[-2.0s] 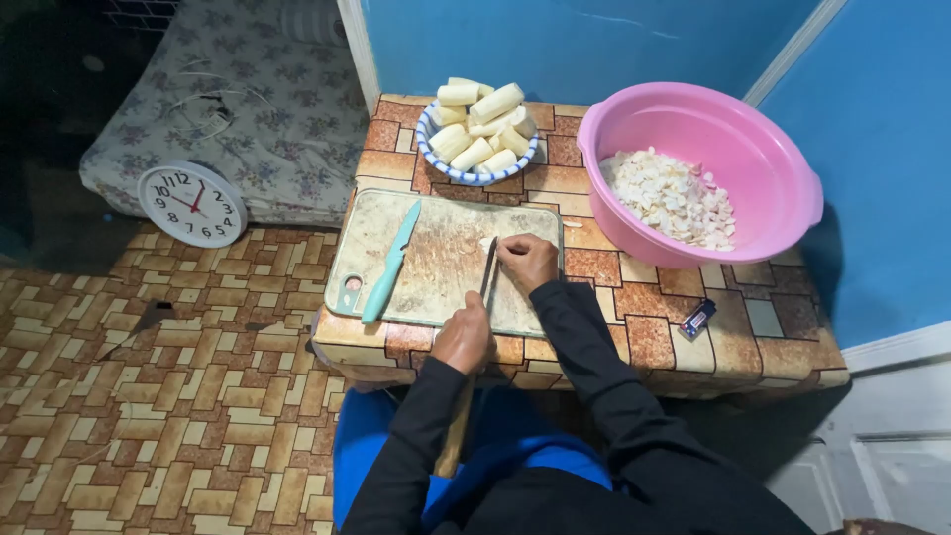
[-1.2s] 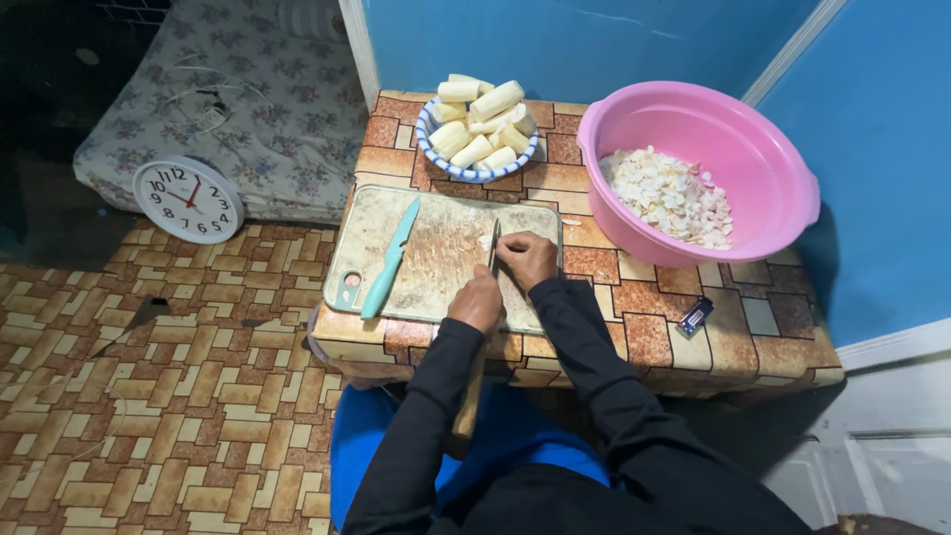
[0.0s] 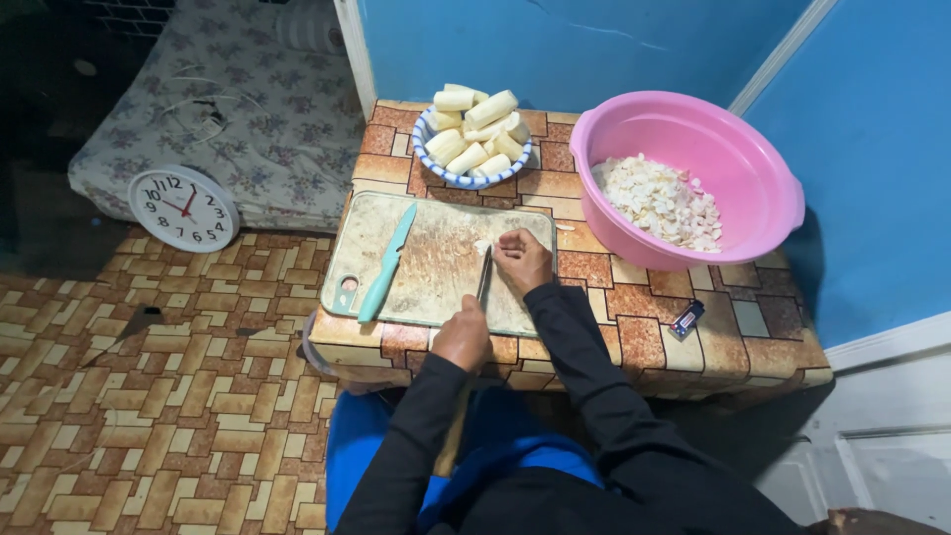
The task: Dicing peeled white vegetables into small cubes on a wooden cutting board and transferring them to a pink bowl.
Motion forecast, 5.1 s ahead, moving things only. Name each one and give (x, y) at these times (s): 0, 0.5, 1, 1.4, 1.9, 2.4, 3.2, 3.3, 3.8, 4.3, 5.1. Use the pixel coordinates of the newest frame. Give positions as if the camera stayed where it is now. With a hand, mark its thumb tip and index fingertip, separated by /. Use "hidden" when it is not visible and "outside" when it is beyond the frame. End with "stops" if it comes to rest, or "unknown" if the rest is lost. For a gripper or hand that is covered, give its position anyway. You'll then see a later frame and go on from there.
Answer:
peeled white vegetable chunk: hidden hidden hidden hidden (509, 145) (501, 145) (513, 143) (514, 144) (509, 249) stops
left hand: (481, 334)/(474, 319) (483, 335)/(472, 320) (477, 328)/(469, 323) (476, 332)/(468, 325) (480, 316)/(470, 317) (480, 313)/(469, 316) (478, 315)/(469, 318) (479, 316)/(469, 318) (490, 329)/(477, 320) (488, 332)/(481, 319) (487, 339)/(483, 323)
right hand: (495, 247)/(502, 237) (497, 255)/(510, 237) (498, 249)/(506, 235) (490, 247)/(501, 230) (522, 152)/(521, 143) (500, 149)/(504, 137) (514, 153)/(511, 126) (512, 158)/(512, 133) (512, 258)/(503, 236) (502, 254)/(510, 240) (502, 253)/(510, 241)

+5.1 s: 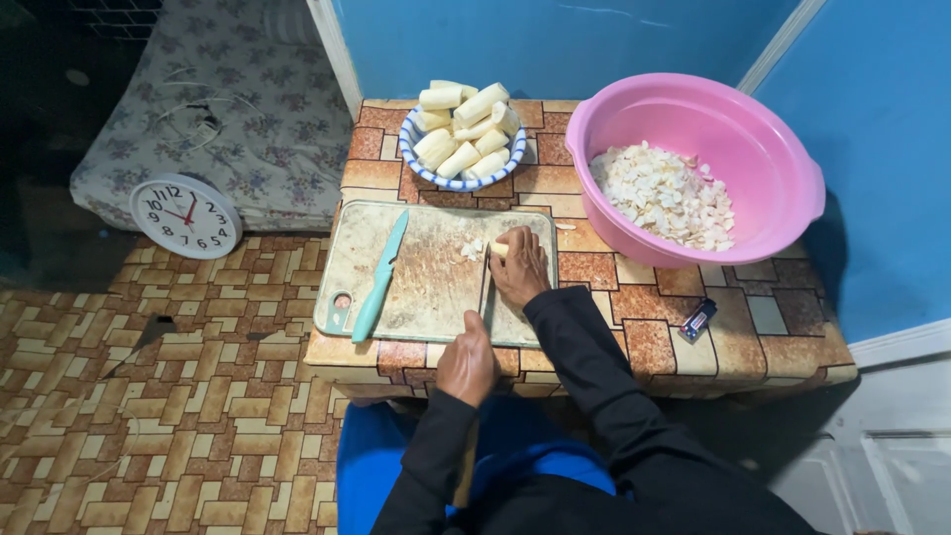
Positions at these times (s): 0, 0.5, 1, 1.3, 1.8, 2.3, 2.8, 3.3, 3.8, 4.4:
large wooden-handled knife: (475, 372) (485, 331) (480, 344) (483, 338) (484, 319) (481, 338) (485, 319) (482, 313) (482, 337) (487, 315)
left hand: (483, 350)/(478, 334) (495, 305)/(487, 294) (484, 320)/(483, 309) (486, 310)/(486, 303) (494, 294)/(485, 281) (484, 315)/(484, 305) (492, 288)/(490, 283) (492, 276)/(485, 278) (486, 310)/(485, 302) (493, 283)/(491, 282)

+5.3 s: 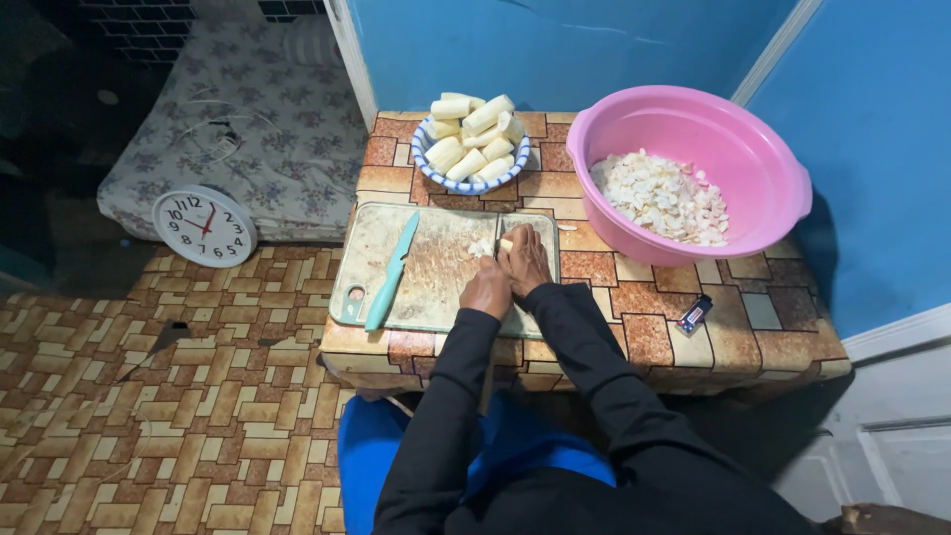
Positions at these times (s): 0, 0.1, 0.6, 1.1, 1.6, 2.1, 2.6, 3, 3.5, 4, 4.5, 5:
left hand: (504, 276)/(494, 276) (502, 259)/(494, 274) (504, 258)/(493, 274) (492, 282)/(480, 275) (495, 290)/(484, 278) (496, 280)/(493, 279) (504, 256)/(495, 272) (505, 259)/(495, 274) (498, 270)/(493, 278) (502, 252)/(494, 271) (501, 252)/(493, 267) (496, 274)/(489, 279)

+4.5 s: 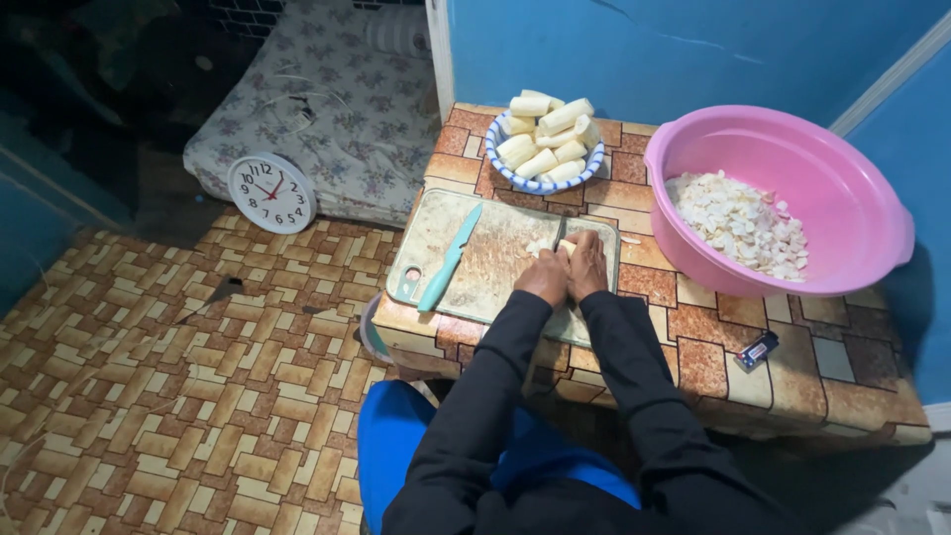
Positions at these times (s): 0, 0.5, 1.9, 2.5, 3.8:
large wooden-handled knife: (545, 300) (541, 308) (515, 303) stops
left hand: (563, 252)/(551, 267) (554, 274)/(545, 279) (523, 276)/(523, 281) stops
right hand: (560, 250)/(573, 242) (563, 248)/(576, 238) (556, 251)/(563, 245) (540, 252)/(545, 234) (534, 253)/(530, 241)

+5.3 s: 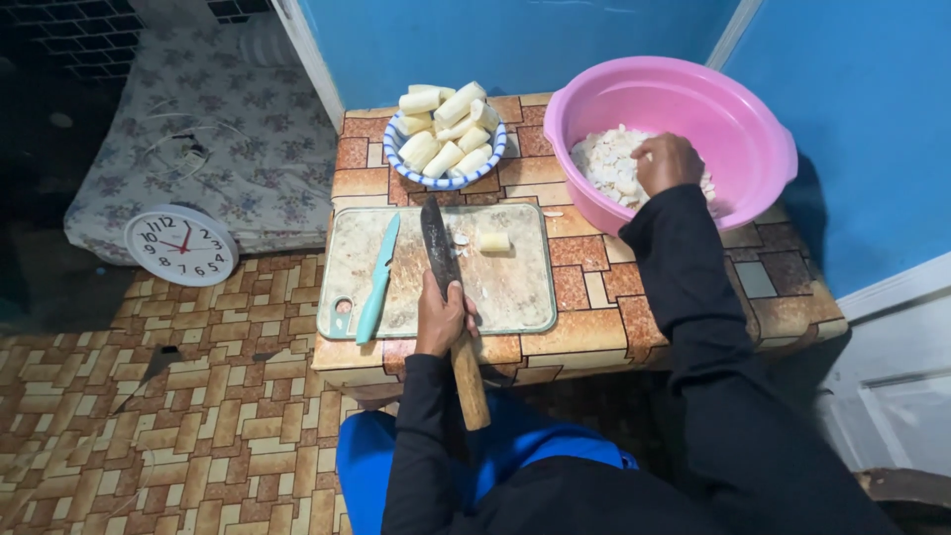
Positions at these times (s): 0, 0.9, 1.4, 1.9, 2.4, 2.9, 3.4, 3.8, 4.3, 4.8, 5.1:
peeled white vegetable chunk: (493, 242) (493, 242) (493, 242) (493, 242) (493, 242) (493, 242) (493, 242) (427, 244) (431, 257) (427, 289) (420, 298)
right hand: (641, 161)/(638, 160) (449, 261)/(442, 242) (451, 259)/(447, 253) (453, 252)/(450, 249) (588, 131)/(582, 125) (601, 143)/(589, 133) (499, 201)/(500, 174) (498, 201)/(502, 174) (505, 200)/(507, 183) (501, 229)/(501, 216) (501, 231)/(495, 220)

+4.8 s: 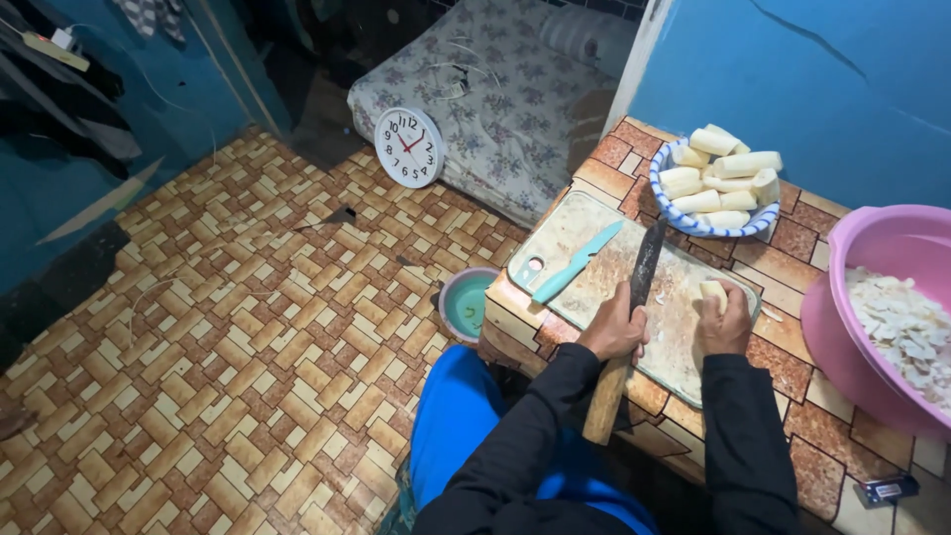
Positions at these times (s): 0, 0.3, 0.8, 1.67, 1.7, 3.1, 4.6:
peeled white vegetable chunk: (713, 294) (717, 296) (726, 301) (707, 308) (706, 306) (704, 313) (705, 305)
right hand: (709, 296)/(716, 285) (711, 297)/(710, 285) (705, 291)/(711, 288) (682, 300)/(693, 296) (682, 301)/(693, 297) (680, 303)/(687, 301) (679, 306)/(685, 302)

